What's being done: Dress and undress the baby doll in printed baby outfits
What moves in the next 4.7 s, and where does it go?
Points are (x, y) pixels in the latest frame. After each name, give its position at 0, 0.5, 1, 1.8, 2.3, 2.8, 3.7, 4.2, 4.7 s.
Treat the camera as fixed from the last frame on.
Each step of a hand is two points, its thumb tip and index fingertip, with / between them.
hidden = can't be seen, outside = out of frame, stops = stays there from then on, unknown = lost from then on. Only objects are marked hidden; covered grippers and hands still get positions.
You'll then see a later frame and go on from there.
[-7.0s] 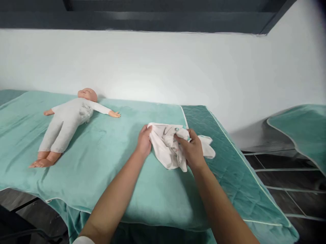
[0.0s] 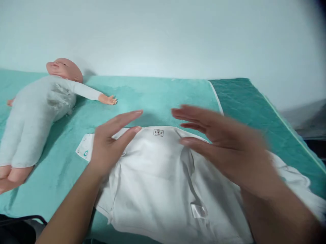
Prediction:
baby doll with white cloth body: (38, 108) (38, 108) (38, 108) (38, 108) (38, 108) (38, 108) (54, 104) (70, 94) (158, 124)
printed long-sleeve baby shirt: (158, 180) (156, 170) (152, 147) (150, 136) (149, 135) (144, 140) stops
left hand: (138, 130)/(142, 114) (124, 121)/(122, 118) (135, 114)/(137, 105) (139, 114)/(137, 103) (138, 118)/(137, 107) (118, 172)/(119, 152) (27, 114)/(38, 117) (23, 110)/(49, 106) (143, 146)/(141, 128)
right hand: (180, 138)/(178, 111) (185, 122)/(190, 123) (161, 120)/(157, 110) (162, 115)/(165, 103) (159, 117)/(161, 106) (164, 162)/(165, 141) (72, 73)/(87, 74) (64, 45)/(92, 44) (169, 83)/(182, 70)

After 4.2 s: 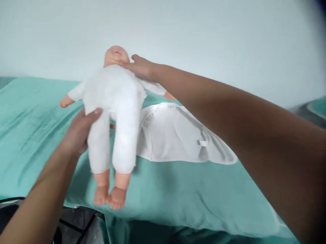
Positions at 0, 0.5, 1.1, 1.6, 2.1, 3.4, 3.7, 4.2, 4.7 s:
baby doll with white cloth body: (115, 98) (189, 124) (181, 124) (181, 125) (182, 126) (186, 129) (184, 124) (181, 120) (179, 123)
printed long-sleeve baby shirt: (172, 134) (172, 134) (140, 138) (150, 143) (149, 141) (158, 134) (157, 128) (154, 130) (157, 134)
left hand: (103, 110)/(107, 107) (185, 137)/(174, 126) (154, 120)/(156, 123) (154, 117)/(154, 118) (135, 116)/(134, 114) (163, 108)/(157, 112) (159, 109)/(153, 111) (160, 104)/(156, 107) (175, 97)/(171, 102)
right hand: (121, 63)/(133, 61) (193, 92)/(199, 83) (147, 112)/(146, 108) (157, 111)/(155, 109) (153, 111)/(154, 112) (167, 106)/(162, 106) (209, 106)/(206, 106) (200, 110)/(196, 103) (195, 115)/(192, 104)

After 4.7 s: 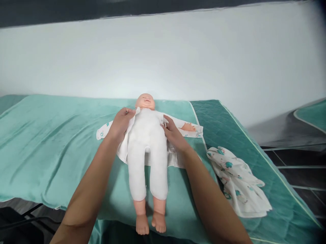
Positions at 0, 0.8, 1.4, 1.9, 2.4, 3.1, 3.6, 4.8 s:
baby doll with white cloth body: (148, 132) (151, 136) (146, 134) (145, 137) (143, 134) (146, 139) stops
printed long-sleeve baby shirt: (125, 141) (172, 147) (172, 150) (172, 140) (181, 137) (160, 134) (155, 134) (148, 138)
left hand: (136, 112)/(134, 116) (169, 118)/(169, 115) (176, 125)/(179, 120) (174, 122)/(178, 121) (172, 125)/(169, 125) (164, 117)/(162, 109) (137, 114)/(140, 109) (121, 164)/(122, 165)
right hand: (161, 125)/(162, 116) (178, 131)/(180, 135) (171, 132)/(175, 130) (196, 117)/(193, 120) (205, 109)/(197, 114) (159, 131)/(153, 119) (164, 130)/(161, 134) (175, 162)/(176, 157)

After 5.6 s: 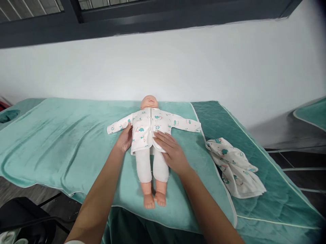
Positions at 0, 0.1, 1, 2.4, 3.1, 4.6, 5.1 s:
baby doll with white cloth body: (151, 130) (151, 130) (153, 126) (151, 123) stops
printed long-sleeve baby shirt: (151, 127) (152, 127) (154, 125) (153, 122) (172, 125) stops
left hand: (132, 122)/(138, 121) (132, 122)/(138, 120) (139, 115)/(144, 115) (148, 144)/(147, 132) (122, 126)/(123, 129) (126, 127)/(121, 125) (124, 127)/(120, 125)

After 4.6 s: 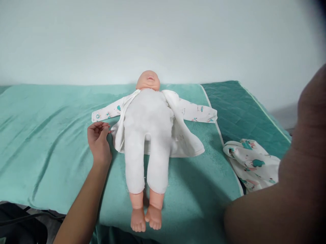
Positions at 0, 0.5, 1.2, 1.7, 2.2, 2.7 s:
printed baby pants: (255, 165) (255, 165) (255, 165) (255, 165) (258, 182) (198, 218)
left hand: (108, 128)/(101, 124) (107, 127)/(101, 125) (106, 128)/(104, 126) (110, 167)/(114, 162) (101, 236)/(108, 226) (156, 230)/(150, 191)

